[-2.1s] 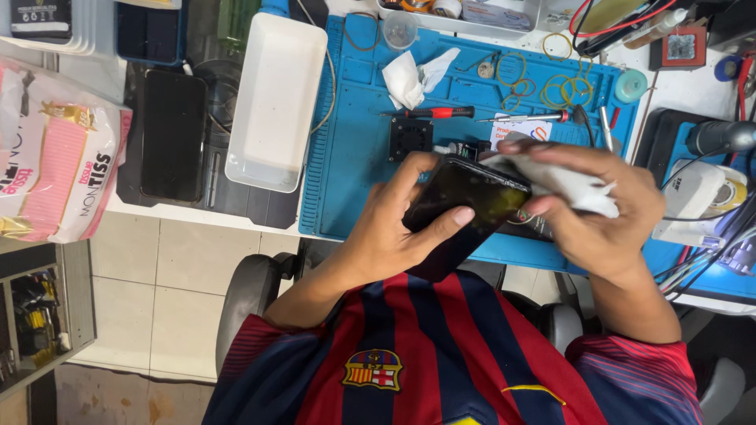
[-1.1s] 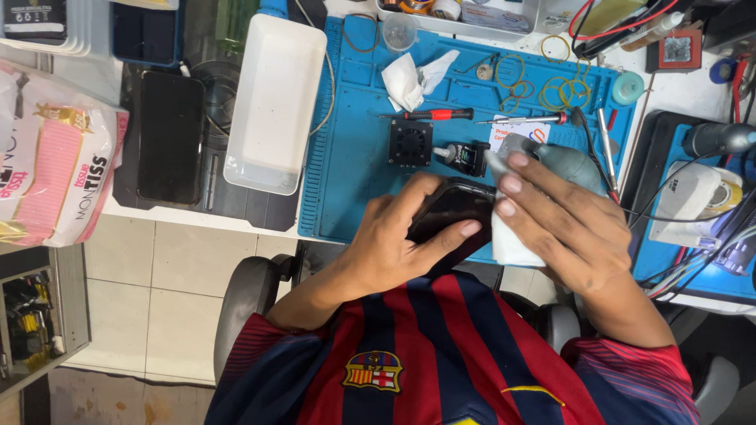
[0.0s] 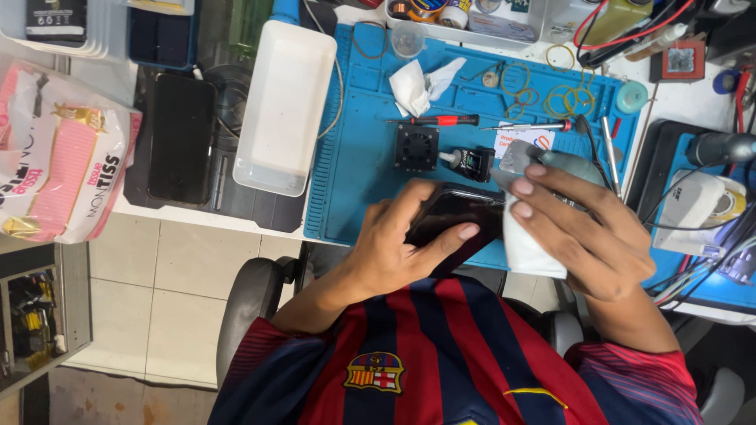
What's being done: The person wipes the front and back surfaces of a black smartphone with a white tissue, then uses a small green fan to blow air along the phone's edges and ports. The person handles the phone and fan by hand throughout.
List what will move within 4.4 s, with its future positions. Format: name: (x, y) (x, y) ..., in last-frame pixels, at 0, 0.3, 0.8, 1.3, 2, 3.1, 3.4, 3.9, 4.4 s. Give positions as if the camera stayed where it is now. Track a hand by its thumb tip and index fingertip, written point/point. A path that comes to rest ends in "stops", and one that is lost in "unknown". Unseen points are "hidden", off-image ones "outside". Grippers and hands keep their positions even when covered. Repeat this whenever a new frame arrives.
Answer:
black smartphone: (458, 226) (459, 226) (455, 228) (447, 228) (449, 240) (430, 232) (423, 226) (405, 209) (397, 214)
folded white tissue: (529, 236) (536, 242) (529, 261) (504, 242) (512, 261) (586, 200) (480, 185) (507, 126) (461, 158)
left hand: (474, 229)/(451, 195) (472, 233)/(449, 199) (483, 238)/(457, 202) (487, 241)/(461, 212) (489, 250)/(460, 229) (440, 191)/(433, 180) (441, 180)/(431, 133) (408, 173)/(412, 114) (412, 191)/(412, 124)
right hand: (514, 206)/(514, 187) (522, 213)/(524, 197) (522, 230)/(523, 218) (506, 237)/(495, 221) (515, 248)/(506, 231) (537, 202)/(551, 174) (490, 174)/(497, 143) (506, 110)/(492, 90) (445, 179)/(421, 175)

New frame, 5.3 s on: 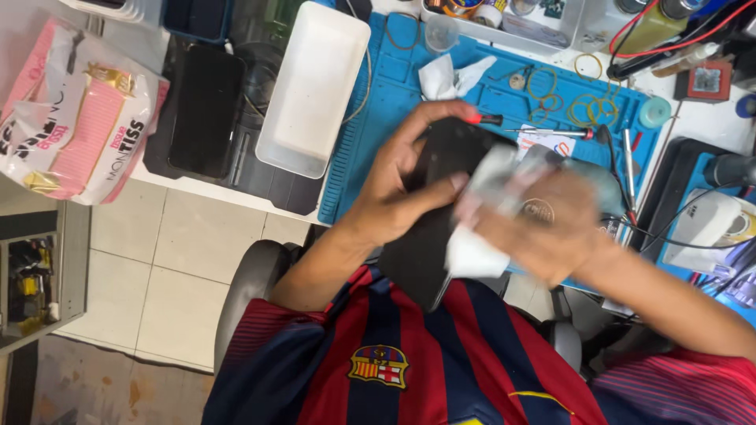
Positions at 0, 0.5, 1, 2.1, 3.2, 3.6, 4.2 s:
black smartphone: (441, 213) (430, 210) (404, 203) (358, 183) (484, 144) (507, 137) (513, 179)
folded white tissue: (484, 222) (473, 223) (463, 180) (401, 163) (477, 230) (495, 222) (661, 102)
left hand: (462, 178)/(464, 107) (454, 178)/(454, 110) (421, 167)/(410, 107) (366, 165)/(336, 106) (496, 149)/(489, 46) (515, 149)/(508, 42) (520, 189)/(514, 64)
right hand: (488, 209)/(469, 210) (474, 214)/(450, 207) (462, 183)/(448, 183) (422, 151)/(398, 154) (517, 209)/(490, 199) (496, 199)/(474, 203) (655, 121)/(642, 89)

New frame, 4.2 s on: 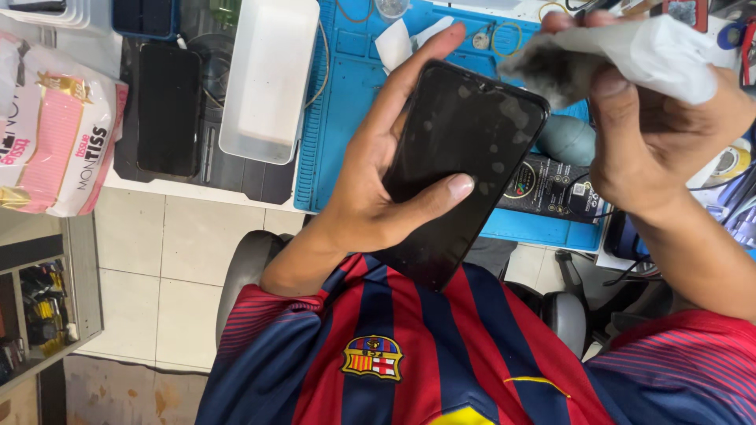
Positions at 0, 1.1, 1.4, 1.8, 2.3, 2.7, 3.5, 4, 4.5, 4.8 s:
black smartphone: (458, 171) (442, 169) (449, 172) (451, 182) (451, 190) (447, 189) (443, 180) (444, 181) (456, 204) (452, 204)
folded white tissue: (620, 61) (461, 249) (488, 238) (491, 219) (499, 216) (495, 212) (484, 207) (485, 197) (580, 115) (577, 153)
left hand: (467, 182)/(442, 38) (451, 190)/(392, 63) (460, 200)/(409, 66) (465, 207)/(411, 92) (468, 208)/(420, 106) (465, 204)/(419, 105) (462, 200)/(413, 103) (462, 204)/(413, 102) (462, 210)/(431, 107) (461, 205)/(428, 107)
right hand: (615, 84)/(597, 48) (486, 237)/(470, 233) (501, 218)/(499, 219) (502, 200)/(516, 187) (486, 201)/(525, 176) (479, 201)/(516, 172) (493, 181)/(509, 164) (495, 176)/(507, 162) (581, 124)/(560, 102) (546, 167)/(536, 127)

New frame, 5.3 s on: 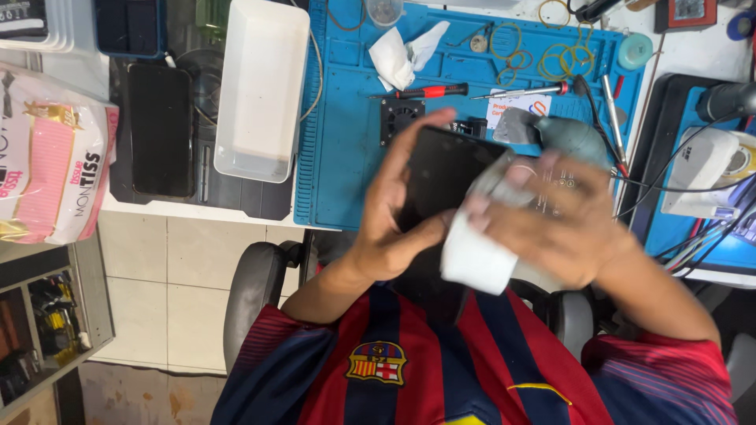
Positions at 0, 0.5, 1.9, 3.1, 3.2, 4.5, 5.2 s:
black smartphone: (444, 215) (441, 196) (479, 163) (484, 125) (491, 125) (490, 148) (505, 171)
folded white tissue: (482, 234) (469, 227) (507, 183) (515, 146) (509, 163) (530, 155) (581, 152)
left hand: (450, 220)/(432, 121) (453, 196)/(436, 96) (494, 136)/(480, 55) (477, 179)/(457, 70) (481, 183)/(458, 69) (477, 206)/(458, 89) (482, 234)/(469, 115)
right hand: (494, 233)/(476, 218) (493, 219)/(468, 218) (506, 192)/(497, 169) (528, 139)/(528, 132) (516, 165)/(513, 158) (547, 165)/(532, 159) (599, 149)/(582, 148)

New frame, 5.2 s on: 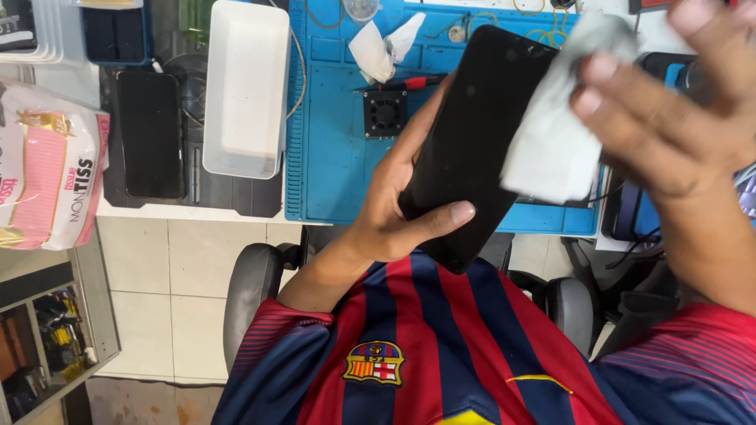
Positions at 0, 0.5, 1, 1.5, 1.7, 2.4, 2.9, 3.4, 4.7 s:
black smartphone: (484, 144) (476, 128) (472, 112) (481, 109) (492, 133) (502, 166) (501, 207) (485, 231) (456, 263)
folded white tissue: (561, 124) (535, 115) (542, 82) (454, 268) (447, 271) (566, 190) (534, 246) (559, 247) (524, 224)
left hand: (467, 208)/(446, 93) (462, 174)/(436, 73) (466, 156)/(437, 62) (459, 171)/(426, 62) (465, 191)/(431, 68) (471, 234)/(440, 113) (472, 253)/(439, 160) (479, 264)/(456, 193) (484, 280)/(477, 216)
right hand: (578, 120)/(561, 119) (536, 123)/(514, 124) (575, 95)/(574, 71) (484, 255)/(461, 255) (492, 277)/(465, 277) (585, 165)/(558, 174) (559, 237)/(552, 228) (567, 171)/(576, 155) (587, 193)/(565, 161)

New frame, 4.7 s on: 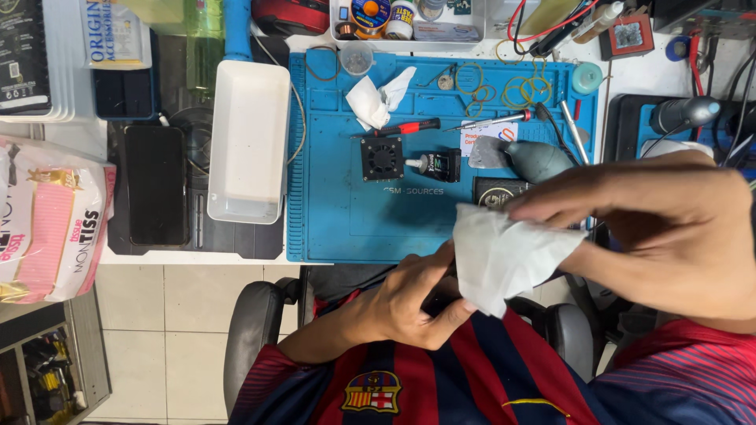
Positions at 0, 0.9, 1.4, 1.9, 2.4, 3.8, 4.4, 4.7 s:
black smartphone: (446, 289) (485, 212) (489, 230) (487, 241) (461, 244) (477, 130) (422, 153) (430, 158)
folded white tissue: (506, 253) (421, 233) (423, 244) (427, 286) (456, 163) (400, 261) (648, 235) (490, 271)
left hand: (474, 304)/(464, 244) (458, 271)/(451, 219) (431, 312)/(446, 225) (405, 321)/(443, 226) (379, 215)/(483, 223) (425, 157)/(458, 156) (363, 157)/(445, 135) (367, 169)/(464, 143)
right hand: (559, 223)/(537, 195) (452, 247)/(433, 228) (448, 260)/(433, 238) (461, 301)/(445, 273) (491, 177)/(472, 141) (450, 262)/(432, 241) (598, 179)/(612, 173) (474, 264)/(500, 257)

